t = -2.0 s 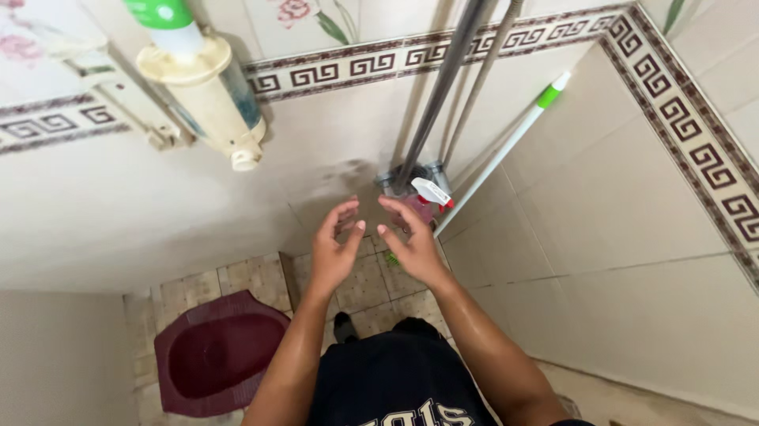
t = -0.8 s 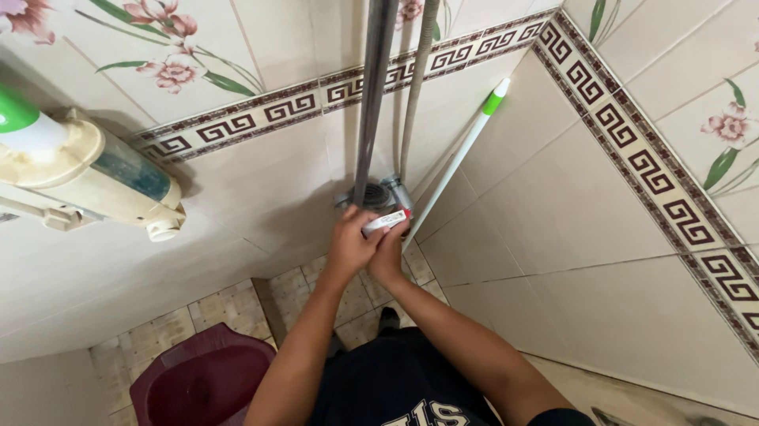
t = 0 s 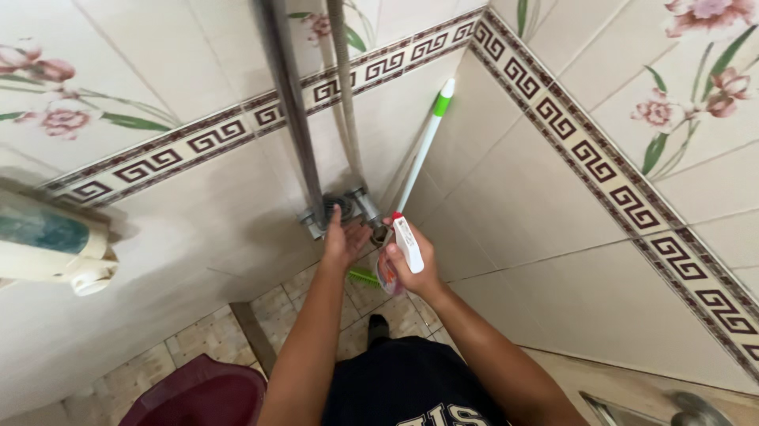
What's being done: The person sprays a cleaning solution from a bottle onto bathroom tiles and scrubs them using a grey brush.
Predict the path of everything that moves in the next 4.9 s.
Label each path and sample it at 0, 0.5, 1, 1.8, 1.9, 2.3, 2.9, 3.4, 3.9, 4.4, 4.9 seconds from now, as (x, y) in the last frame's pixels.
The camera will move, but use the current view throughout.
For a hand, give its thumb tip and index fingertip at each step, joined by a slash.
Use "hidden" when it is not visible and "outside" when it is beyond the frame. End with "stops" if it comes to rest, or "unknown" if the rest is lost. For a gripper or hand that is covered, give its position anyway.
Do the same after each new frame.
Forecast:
pink spray bottle with white trigger head: (397, 257) (439, 265) (447, 284) outside outside outside outside outside outside outside outside
grey scrub brush: (339, 208) (350, 206) (377, 248) (476, 328) (495, 335) (547, 348) (646, 409) outside outside outside outside
left hand: (335, 204)/(360, 218) (345, 203)/(356, 206) (383, 278)/(377, 242) (487, 326)/(499, 308) (506, 328)/(519, 317) (545, 325)/(576, 336) outside/(676, 403) outside outside outside outside
right hand: (390, 246)/(390, 220) (429, 253)/(427, 228) (446, 269)/(434, 242) (524, 409)/(512, 389) (527, 408)/(519, 389) outside/(582, 415) outside outside outside outside outside

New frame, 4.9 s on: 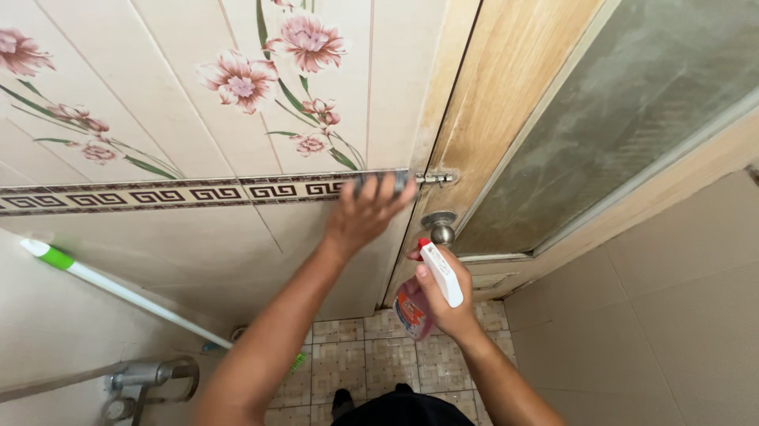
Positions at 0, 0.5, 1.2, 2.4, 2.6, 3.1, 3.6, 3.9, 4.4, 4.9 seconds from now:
pink spray bottle with white trigger head: (427, 292) (433, 299) (424, 290) (317, 330) (331, 326) (278, 335) (273, 331) (263, 326) (255, 321) (260, 297)
grey scrub brush: (379, 185) (372, 134) (318, 140) (318, 263) (337, 260) (355, 272) (341, 220) (337, 176) (355, 173) (338, 127)
left hand: (392, 192)/(406, 178) (390, 139)/(382, 118) (336, 142)/(323, 121) (286, 277)/(297, 256) (339, 346)/(311, 291) (303, 340)/(281, 305) (296, 336)/(283, 312) (288, 330)/(274, 307) (281, 326)/(268, 302) (283, 303)/(269, 282)
right hand: (421, 266)/(415, 252) (425, 274)/(417, 264) (415, 257)/(410, 246) (308, 293)/(301, 286) (312, 294)/(320, 273) (327, 296)/(351, 264) (329, 241)/(344, 207) (324, 178)/(353, 153) (332, 175)/(391, 145) (325, 134)/(332, 101)

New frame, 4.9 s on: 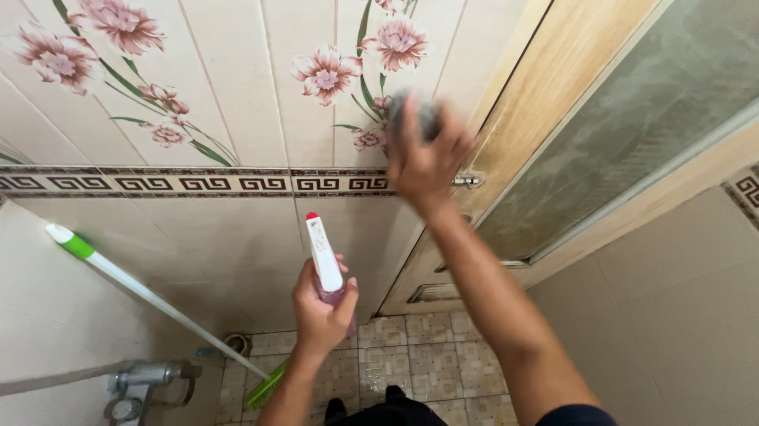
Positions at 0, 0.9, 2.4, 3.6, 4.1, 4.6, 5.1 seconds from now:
pink spray bottle with white trigger head: (331, 275) (378, 261) (388, 269) (304, 271) (274, 282) (250, 294) (267, 300)
grey scrub brush: (412, 121) (420, 157) (413, 213) (337, 232) (289, 127) (285, 208) (312, 242)
left hand: (352, 281)/(339, 260) (394, 245)/(379, 219) (398, 254)/(388, 229) (319, 252)/(305, 227) (287, 261)/(273, 235) (263, 274)/(248, 247) (281, 283)/(269, 256)
right hand: (397, 128)/(412, 98) (421, 171)/(401, 157) (409, 226)/(399, 214) (349, 241)/(318, 239) (296, 143)/(254, 127) (293, 218)/(257, 214) (334, 253)/(293, 252)

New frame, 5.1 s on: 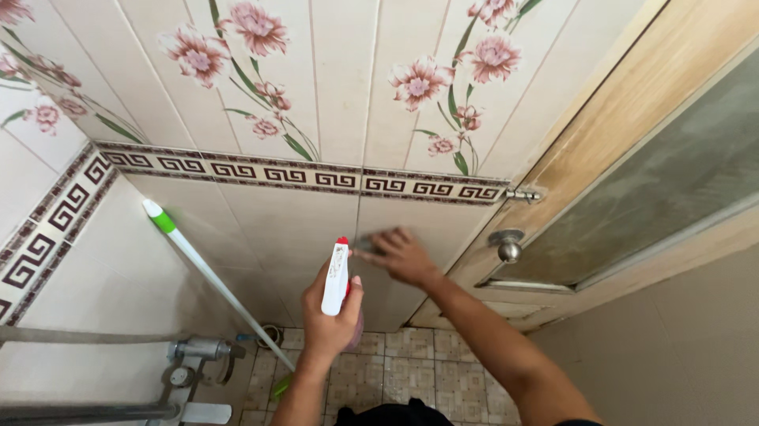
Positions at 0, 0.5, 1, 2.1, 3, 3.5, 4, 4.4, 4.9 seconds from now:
pink spray bottle with white trigger head: (342, 293) (353, 303) (361, 307) (346, 328) (407, 310) (405, 299) (386, 296) (386, 310) (397, 311)
grey scrub brush: (372, 244) (447, 159) (399, 213) (361, 243) (436, 275) (418, 288) (437, 222) (413, 255) (428, 241)
left hand: (355, 279)/(347, 252) (366, 292)/(360, 266) (373, 296)/(362, 274) (358, 322)/(343, 297) (418, 306)/(414, 280) (416, 293)/(411, 269) (398, 289)/(390, 268) (397, 301)/(385, 281) (408, 301)/(396, 282)
right hand: (391, 257)/(354, 251) (441, 175)/(445, 155) (397, 220)/(380, 213) (364, 257)/(342, 247) (442, 287)/(425, 270) (423, 300)/(404, 287) (430, 228)/(429, 226) (415, 260)/(397, 255) (424, 245)/(412, 244)

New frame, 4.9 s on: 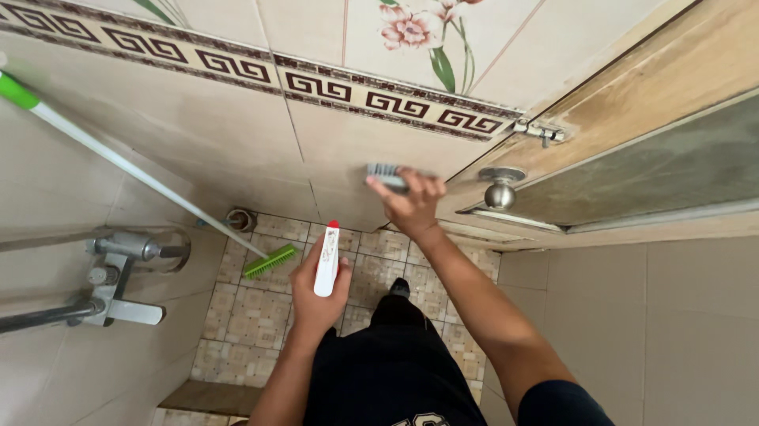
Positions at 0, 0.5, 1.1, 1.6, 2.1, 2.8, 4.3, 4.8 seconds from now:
pink spray bottle with white trigger head: (327, 271) (336, 278) (341, 290) (337, 282) (298, 285) (318, 262) (321, 235) (363, 249)
grey scrub brush: (393, 179) (450, 150) (400, 212) (430, 134) (370, 210) (434, 169) (388, 208) (465, 165)
left hand: (344, 260)/(332, 233) (351, 269)/(339, 238) (356, 283)/(343, 247) (353, 274)/(344, 245) (317, 278)/(306, 248) (335, 257)/(333, 223) (337, 230)/(328, 200) (378, 243)/(371, 211)
right hand: (388, 182)/(369, 181) (423, 151)/(439, 149) (399, 224)/(383, 216) (405, 145)/(413, 143) (368, 223)/(352, 212) (422, 170)/(445, 166) (405, 196)/(390, 197) (466, 169)/(490, 151)

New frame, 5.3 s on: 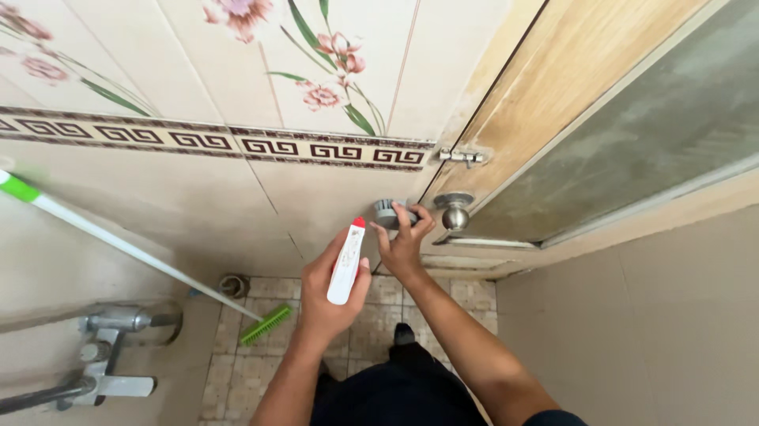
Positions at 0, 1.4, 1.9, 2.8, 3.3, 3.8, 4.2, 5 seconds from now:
pink spray bottle with white trigger head: (346, 273) (208, 284) (201, 277) (214, 170) (162, 204) (134, 225) (106, 200) outside
grey scrub brush: (396, 214) (318, 145) (436, 54) (344, 102) (315, 22) outside (385, 51) outside
left hand: (363, 262)/(354, 223) (235, 258)/(223, 218) (238, 255)/(228, 204) (257, 139)/(242, 73) (207, 176)/(184, 107) (180, 199)/(159, 128) (159, 174)/(135, 85) outside
right hand: (377, 223)/(395, 203) (301, 157)/(281, 137) (395, 78)/(433, 29) (318, 122)/(304, 88) (285, 51)/outside unknown

